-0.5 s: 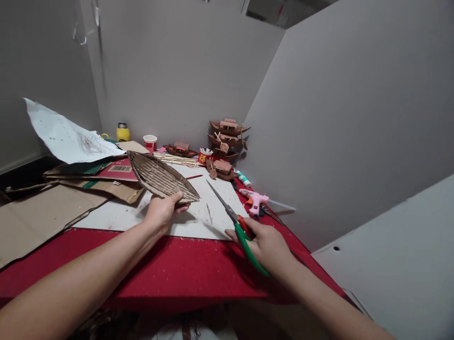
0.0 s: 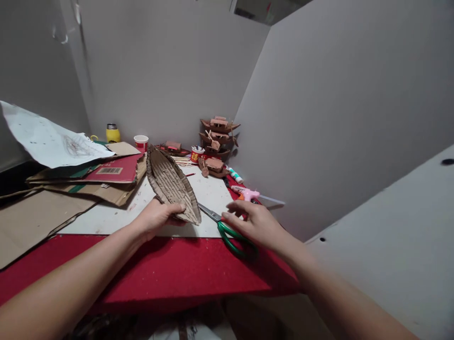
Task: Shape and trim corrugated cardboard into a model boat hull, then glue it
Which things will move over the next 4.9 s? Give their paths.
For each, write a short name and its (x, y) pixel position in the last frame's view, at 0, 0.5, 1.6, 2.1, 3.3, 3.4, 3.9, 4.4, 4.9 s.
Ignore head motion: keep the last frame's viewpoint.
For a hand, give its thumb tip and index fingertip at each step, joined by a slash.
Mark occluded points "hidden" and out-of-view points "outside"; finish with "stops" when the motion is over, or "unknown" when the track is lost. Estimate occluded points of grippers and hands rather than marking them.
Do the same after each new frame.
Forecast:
corrugated cardboard boat hull: (171, 185) (181, 193) (196, 228) (196, 230) (191, 246) (190, 246) (192, 234) (207, 183) (212, 182)
green and orange scissors: (223, 223) (248, 217) stops
left hand: (189, 207)/(188, 202) (195, 214)/(191, 206) (198, 227)/(197, 222) (197, 229)/(195, 225) (197, 213)/(197, 224) (197, 215)/(195, 225) (198, 211)/(197, 218) (188, 194)/(182, 180) (186, 201)/(187, 198)
right hand: (224, 215)/(225, 213) (196, 219)/(193, 217) (205, 196)/(197, 187) (208, 195)/(200, 195) (203, 200)/(205, 210) (203, 201)/(206, 210) (203, 201)/(197, 199) (227, 177)/(226, 173) (230, 175)/(229, 172)

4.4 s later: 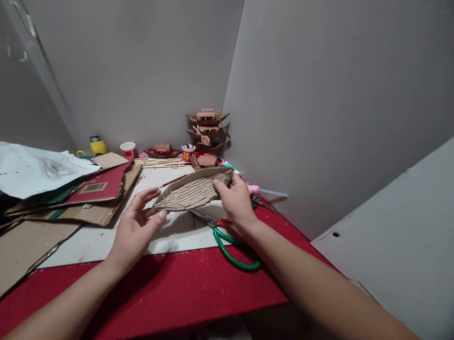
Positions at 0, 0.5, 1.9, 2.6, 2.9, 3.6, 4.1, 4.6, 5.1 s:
corrugated cardboard boat hull: (192, 191) (196, 190) (180, 284) (183, 287) (181, 287) (181, 289) (179, 283) (175, 291) (173, 295)
left hand: (166, 210)/(161, 193) (168, 216)/(170, 213) (173, 240)/(179, 237) (177, 240)/(178, 246) (186, 226)/(182, 242) (186, 228)/(182, 242) (181, 225)/(179, 236) (178, 226)/(176, 239) (178, 227)/(179, 237)
right hand: (215, 180)/(214, 175) (216, 178)/(216, 174) (185, 218)/(179, 215) (185, 223)/(183, 229) (188, 222)/(185, 228) (189, 221)/(188, 228) (184, 217)/(183, 225) (185, 220)/(196, 233) (183, 221)/(192, 232)

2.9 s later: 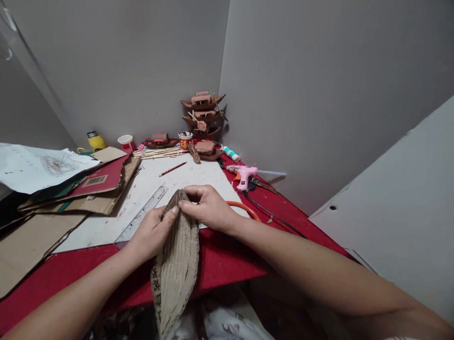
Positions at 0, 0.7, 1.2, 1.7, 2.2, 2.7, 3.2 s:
corrugated cardboard boat hull: (177, 262) (178, 263) (176, 259) (172, 265) (170, 269) (169, 264) (134, 214)
green and orange scissors: (231, 205) (231, 205) (231, 205) (231, 205) (231, 205) (231, 205) (209, 212)
left hand: (180, 209)/(179, 223) (181, 210)/(179, 224) (176, 208)/(176, 218) (173, 209)/(172, 221) (173, 210)/(175, 220) (174, 208)/(176, 218) (127, 179)/(137, 179)
right hand: (181, 205)/(179, 210) (183, 203)/(182, 210) (178, 200)/(178, 208) (179, 203)/(189, 214) (177, 204)/(186, 213) (176, 203)/(180, 214) (212, 210)/(209, 203)

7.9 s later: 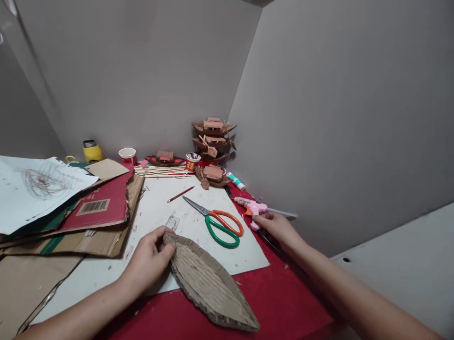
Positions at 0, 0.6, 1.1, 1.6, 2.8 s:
corrugated cardboard boat hull: (209, 282) (204, 261) (204, 260) (201, 264) (202, 266)
pink hot glue gun: (255, 210) (270, 205) (221, 220) (215, 247) (217, 253)
left hand: (175, 245)/(179, 242) (171, 237)/(170, 242) (169, 247)/(168, 241) (177, 247)/(173, 252) (178, 247)/(174, 254)
right hand: (252, 218)/(260, 224) (264, 215)/(258, 218) (214, 234)/(196, 221) (213, 257)/(221, 253) (214, 253)/(225, 254)

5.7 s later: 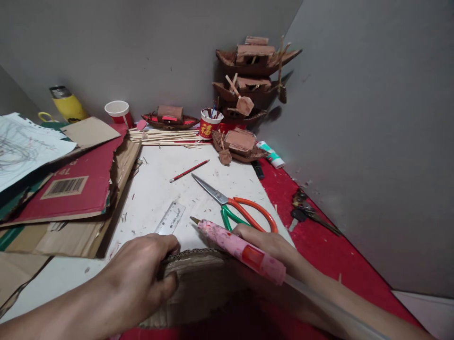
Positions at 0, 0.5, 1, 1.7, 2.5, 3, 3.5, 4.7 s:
corrugated cardboard boat hull: (199, 288) (199, 290) (188, 281) (191, 289) (194, 286) (194, 287) (197, 284) (207, 282)
pink hot glue gun: (245, 253) (243, 255) (271, 276) (235, 301) (245, 278) (242, 281) (254, 272) (250, 266)
left hand: (170, 275)/(176, 269) (175, 268)/(174, 273) (168, 265)/(175, 261) (169, 266)/(181, 270) (166, 274)/(184, 268) (171, 267)/(189, 256) (176, 264)/(185, 258) (178, 253)/(187, 250)
right hand: (235, 256)/(237, 257) (230, 260)/(237, 261) (249, 283)/(237, 262) (230, 314)/(241, 306) (245, 281)/(268, 293) (237, 282)/(263, 294) (242, 283)/(263, 288) (233, 269)/(259, 277)

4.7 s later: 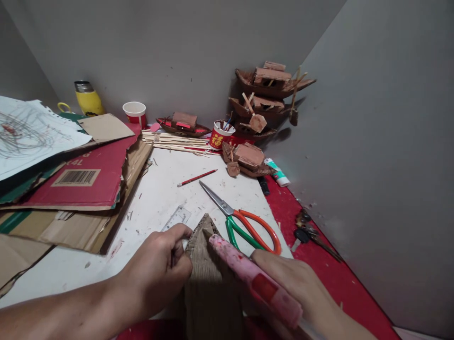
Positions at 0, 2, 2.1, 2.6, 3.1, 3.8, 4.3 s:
corrugated cardboard boat hull: (211, 291) (217, 281) (217, 279) (219, 285) (222, 313) outside outside
pink hot glue gun: (257, 280) hidden (272, 247) (266, 243) (252, 248) (251, 259) (242, 259)
left hand: (183, 258)/(193, 255) (188, 254)/(193, 232) (188, 251)/(190, 226) (194, 254)/(195, 232) (197, 258)/(197, 260) (205, 258)/(208, 255) (202, 260)/(203, 260)

